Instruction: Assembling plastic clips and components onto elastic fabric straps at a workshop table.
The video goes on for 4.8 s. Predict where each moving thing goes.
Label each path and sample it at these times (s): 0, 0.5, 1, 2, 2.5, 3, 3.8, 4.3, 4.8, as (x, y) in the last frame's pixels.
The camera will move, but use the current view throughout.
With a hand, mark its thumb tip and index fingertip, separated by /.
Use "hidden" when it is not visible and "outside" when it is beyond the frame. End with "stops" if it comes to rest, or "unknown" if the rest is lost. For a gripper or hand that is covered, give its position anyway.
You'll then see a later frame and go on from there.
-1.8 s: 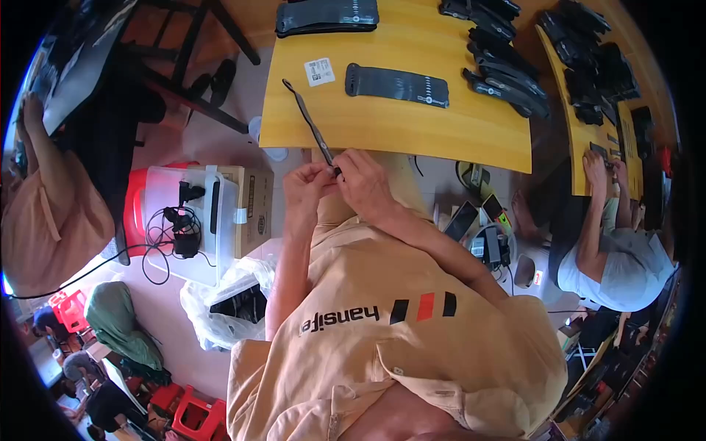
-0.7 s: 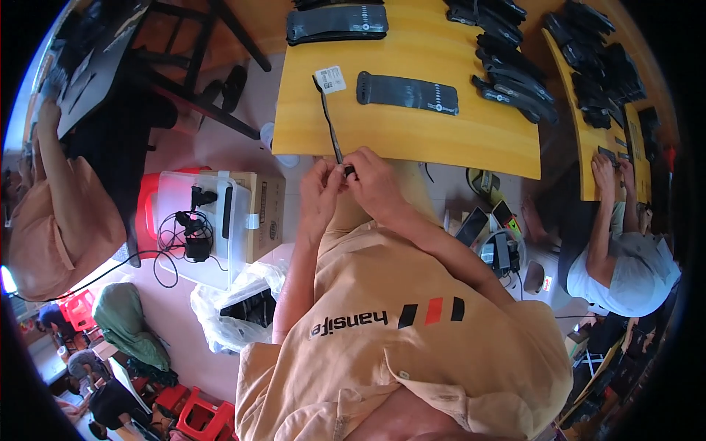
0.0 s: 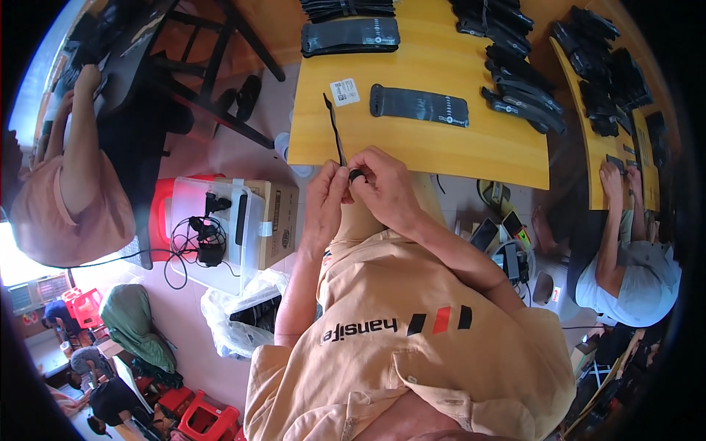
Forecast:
dark grey strap with logo: (335, 132) (331, 134) (330, 129) (340, 118) (341, 115) (319, 129) (318, 149) (318, 158) (345, 182)
dark grey strap with logo: (334, 128) (330, 130) (328, 126) (340, 114) (342, 111) (318, 125) (316, 145) (316, 153) (345, 171)
left hand: (346, 167)/(347, 184) (338, 164)/(339, 178) (338, 170)/(334, 164) (334, 175)/(332, 174) (327, 174)/(329, 175) (328, 183)/(334, 190) (335, 172)/(328, 190) (324, 173)/(327, 196) (331, 193)/(333, 218)
right hand: (360, 177)/(354, 168) (353, 173)/(351, 165) (358, 169)/(348, 160) (347, 181)/(344, 168) (344, 181)/(336, 167) (343, 188)/(337, 175) (352, 176)/(339, 170) (346, 182)/(339, 178) (357, 198)/(353, 214)

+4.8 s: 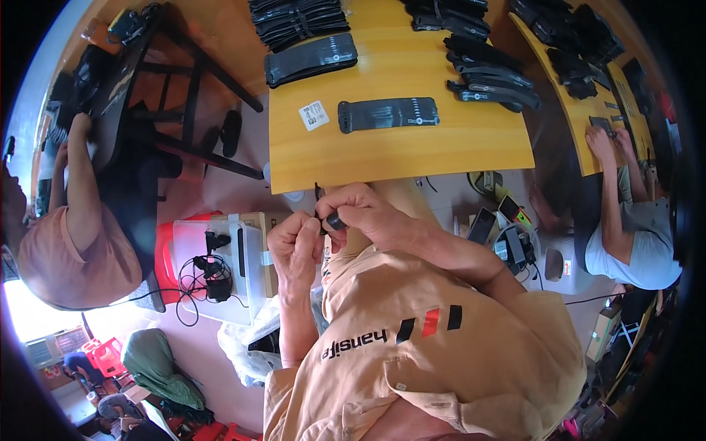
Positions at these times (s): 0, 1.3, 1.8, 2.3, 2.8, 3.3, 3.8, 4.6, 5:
dark grey strap with logo: (320, 204) (272, 222) (222, 167) (286, 148) (296, 155) (296, 147) stops
dark grey strap with logo: (318, 194) (391, 173) (440, 177) (440, 178) (441, 157) (420, 191) (384, 143) (387, 154) (392, 141)
left hand: (309, 217)/(316, 240) (211, 239)/(215, 263) (195, 212)/(213, 213) (282, 190)/(292, 185) (294, 192)/(301, 193) (427, 200)/(419, 170) (360, 156)/(359, 156) (359, 159)/(358, 154) (354, 146)/(352, 141)
right hand: (333, 218)/(332, 233) (451, 139)/(432, 154) (461, 178)/(460, 186) (476, 184)/(457, 177) (511, 178)/(493, 166) (455, 185)/(434, 174) (447, 139)/(442, 135) (441, 150)/(425, 143) (443, 136)/(438, 134)

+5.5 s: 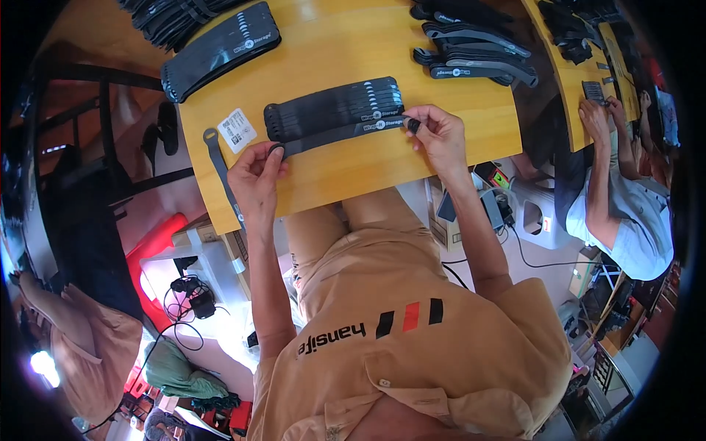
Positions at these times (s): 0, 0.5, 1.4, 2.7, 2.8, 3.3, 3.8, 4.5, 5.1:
dark grey strap with logo: (223, 174) (223, 174) (223, 174) (223, 174) (223, 174) hidden hidden (235, 172) (267, 231)
left hand: (278, 149)/(277, 145) (282, 145)/(277, 143) (280, 143)/(275, 144) (278, 138)/(268, 141) (278, 135)/(268, 138) (336, 120)/(305, 89) (280, 117)/(228, 96) (222, 137)/(198, 129) (241, 219)/(233, 214)
right hand: (411, 124)/(403, 116) (412, 121)/(407, 110) (410, 118)/(410, 109) (408, 116)/(407, 109) (407, 113)/(408, 108) (387, 92)/(383, 61) (363, 97)/(356, 62) (360, 93)/(355, 61) (292, 228)/(268, 205)

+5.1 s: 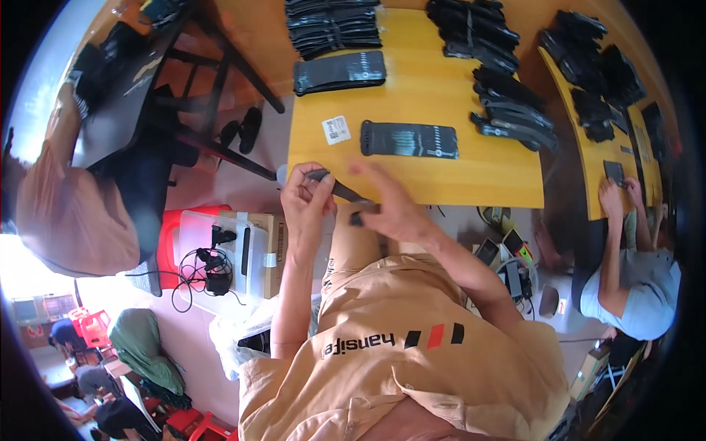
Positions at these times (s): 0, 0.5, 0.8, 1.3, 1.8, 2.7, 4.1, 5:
dark grey strap with logo: (344, 192) (394, 190) (406, 173) (410, 162) (410, 162) (410, 161) hidden hidden
left hand: (329, 176)/(323, 171) (346, 181)/(348, 176) (364, 170)/(365, 168) (363, 156)/(362, 155) (362, 156)/(359, 153) (362, 155)/(359, 154) (376, 138)/(365, 126) (378, 144)/(357, 116)
right hand: (362, 200)/(353, 174) (449, 198)/(433, 190) (459, 179)/(452, 173) (457, 168)/(456, 162) (461, 169)/(458, 160) (460, 165)/(461, 156) (469, 152)/(468, 138) (429, 147)/(433, 117)

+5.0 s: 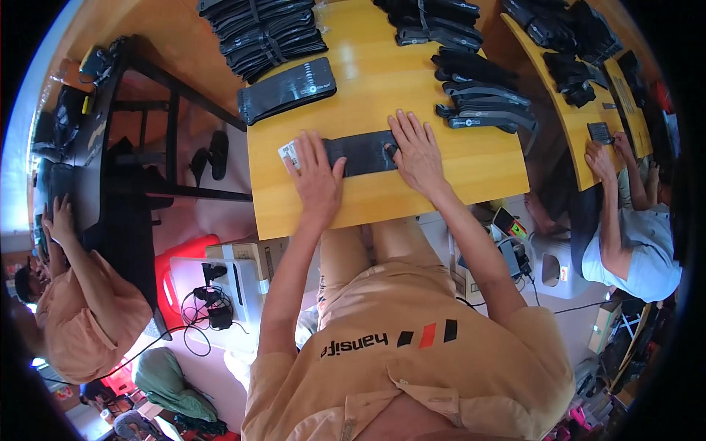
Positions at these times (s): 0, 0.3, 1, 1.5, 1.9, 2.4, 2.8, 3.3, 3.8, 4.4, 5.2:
sheet of overlapping dark straps: (360, 153) (373, 152) (382, 151) (395, 178) (355, 192) (353, 213) (349, 211) (355, 193) (344, 182) (273, 74) (274, 83)
left hand: (341, 159)/(314, 134) (323, 142)/(304, 145) (328, 133)/(321, 146) (325, 184)/(325, 206) (278, 200)/(283, 219) (293, 206)/(308, 218) (284, 193)/(304, 205) (307, 199)/(317, 195) (291, 190)/(304, 181) (233, 97)/(242, 85) (263, 118)/(245, 82)
right hand: (397, 149)/(396, 117) (421, 140)/(419, 123) (437, 148)/(430, 139) (463, 141)/(451, 133) (429, 127)/(402, 135) (401, 135)/(397, 163) (405, 135)/(397, 158) (422, 127)/(414, 156) (407, 123)/(396, 139) (359, 56)/(341, 50) (329, 97)/(312, 69)

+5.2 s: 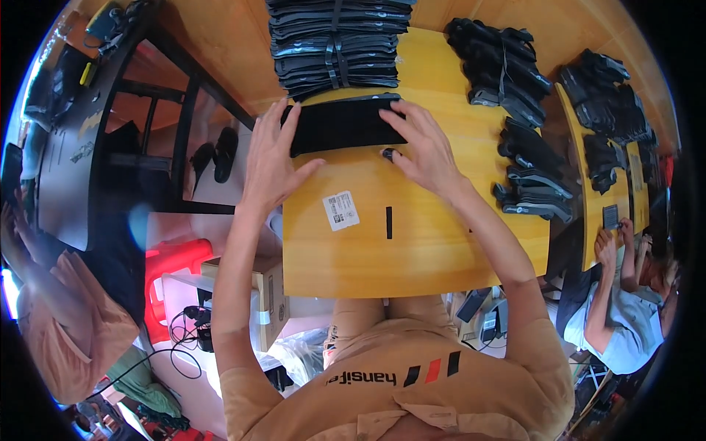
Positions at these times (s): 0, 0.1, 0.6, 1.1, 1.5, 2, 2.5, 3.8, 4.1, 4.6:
sheet of overlapping dark straps: (342, 125) (344, 125) (348, 128) (348, 132) (370, 138) stops
small bunch of grey straps: hidden hidden hidden hidden hidden (570, 209) (570, 209) (560, 200) (547, 186) (588, 176)
left hand: (308, 155)/(297, 105) (321, 156)/(308, 93) (317, 161)/(321, 99) (308, 164)/(320, 101) (306, 162)/(323, 85) (416, 219)/(421, 194) (499, 205)/(497, 189) (502, 212)/(500, 196) (532, 220)/(544, 196) (527, 212)/(538, 188)
right hand: (392, 151)/(385, 115) (384, 147)/(374, 99) (378, 152)/(357, 101) (369, 156)/(350, 107) (407, 165)/(406, 116) (561, 221)/(567, 205) (539, 204)/(547, 185) (544, 179)/(547, 168) (539, 175)/(541, 166) (560, 167)/(557, 162)

